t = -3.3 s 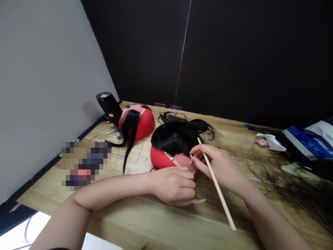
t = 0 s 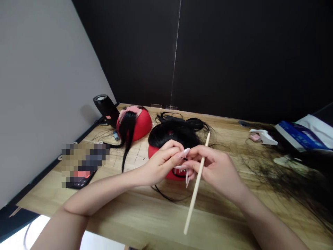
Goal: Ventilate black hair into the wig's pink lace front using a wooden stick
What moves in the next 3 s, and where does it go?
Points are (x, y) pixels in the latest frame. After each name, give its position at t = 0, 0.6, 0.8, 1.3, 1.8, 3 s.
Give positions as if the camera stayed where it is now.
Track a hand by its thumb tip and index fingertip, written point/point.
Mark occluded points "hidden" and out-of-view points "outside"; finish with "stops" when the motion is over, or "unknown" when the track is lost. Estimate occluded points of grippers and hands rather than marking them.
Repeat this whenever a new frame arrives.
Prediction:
long wooden stick (ventilating needle): (198, 182) (272, 157) (264, 182) (257, 185) (258, 182) (240, 180)
thin lock of black hair: (182, 161) (218, 148) (216, 180) (215, 184) (207, 173) (205, 174)
left hand: (185, 154)/(181, 169) (129, 153)/(129, 143) (106, 156)/(90, 151) (103, 160)/(87, 158) (101, 160)/(87, 159) (107, 156)/(87, 160)
right hand: (182, 161)/(184, 160) (226, 134)/(230, 141) (221, 147)/(228, 155) (213, 151)/(221, 156) (214, 150)/(220, 159) (210, 156)/(210, 159)

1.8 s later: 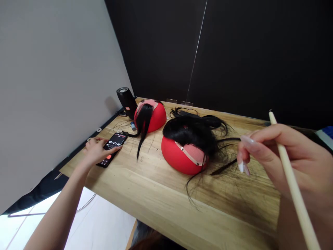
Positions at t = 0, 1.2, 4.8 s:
long wooden stick (ventilating needle): (291, 179) (266, 177) (265, 178)
thin lock of black hair: (228, 165) (224, 167) (218, 166)
right hand: (239, 143)/(245, 152) (232, 150)/(231, 154) (225, 148)/(226, 149)

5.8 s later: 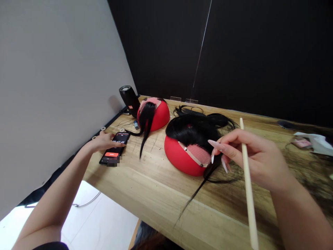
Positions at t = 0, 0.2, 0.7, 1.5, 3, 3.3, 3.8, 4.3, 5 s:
long wooden stick (ventilating needle): (248, 183) (248, 182) (246, 180) (242, 179) (235, 180) (246, 175) (317, 190) (306, 143) (215, 161)
thin lock of black hair: (211, 169) (210, 169) (211, 168) (210, 169) (208, 168) (192, 116) (179, 95) (166, 143) (186, 139)
left hand: (125, 143)/(115, 139) (125, 143)/(116, 136) (127, 146)/(118, 140) (127, 145)/(120, 137) (204, 145)/(200, 154) (199, 101)/(183, 128) (155, 70)/(159, 94) (186, 91)/(178, 113) (202, 103)/(186, 124)
right hand: (214, 148)/(217, 151) (215, 148)/(218, 150) (214, 149)/(217, 151) (212, 148)/(215, 151) (207, 144)/(208, 148) (214, 141)/(214, 144) (265, 158)/(263, 157) (273, 133)/(272, 122) (199, 138)/(195, 137)

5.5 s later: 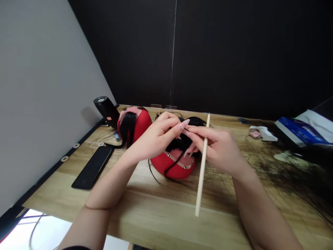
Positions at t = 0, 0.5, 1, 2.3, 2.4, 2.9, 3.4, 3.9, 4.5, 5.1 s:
long wooden stick (ventilating needle): (203, 164) (225, 172) (221, 179) (256, 127) (251, 129) (229, 148) (218, 152) (216, 139) stops
thin lock of black hair: (180, 146) (178, 153) (181, 142) (160, 180) (160, 178) (159, 177) (163, 175) (166, 174) stops
left hand: (188, 123)/(179, 137) (189, 128)/(179, 145) (190, 126)/(181, 140) (183, 162)/(175, 169) (180, 161)/(172, 168) (176, 159)/(168, 166) (174, 160)/(168, 166) (174, 158)/(167, 165) (174, 160)/(169, 165) (174, 160)/(171, 165)
right hand: (186, 136)/(179, 132) (195, 148)/(185, 130) (188, 141)/(182, 134) (267, 99)/(215, 112) (247, 102)/(203, 115) (188, 139)/(185, 152) (185, 145)/(183, 152) (184, 144)/(187, 149) stops

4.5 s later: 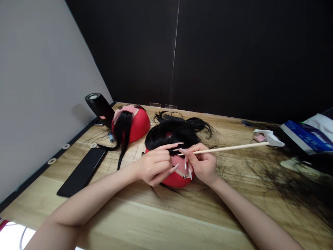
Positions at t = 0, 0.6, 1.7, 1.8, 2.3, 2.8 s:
long wooden stick (ventilating needle): (225, 149) (224, 147) (223, 146) (220, 143) (214, 137) (213, 137)
thin lock of black hair: (163, 186) (163, 185) (164, 186) (164, 186) (163, 187) (156, 183)
left hand: (172, 169)/(167, 175) (173, 169)/(169, 175) (173, 170)/(170, 176) (173, 170)/(170, 176) (173, 162)/(174, 172) (165, 145)/(153, 165)

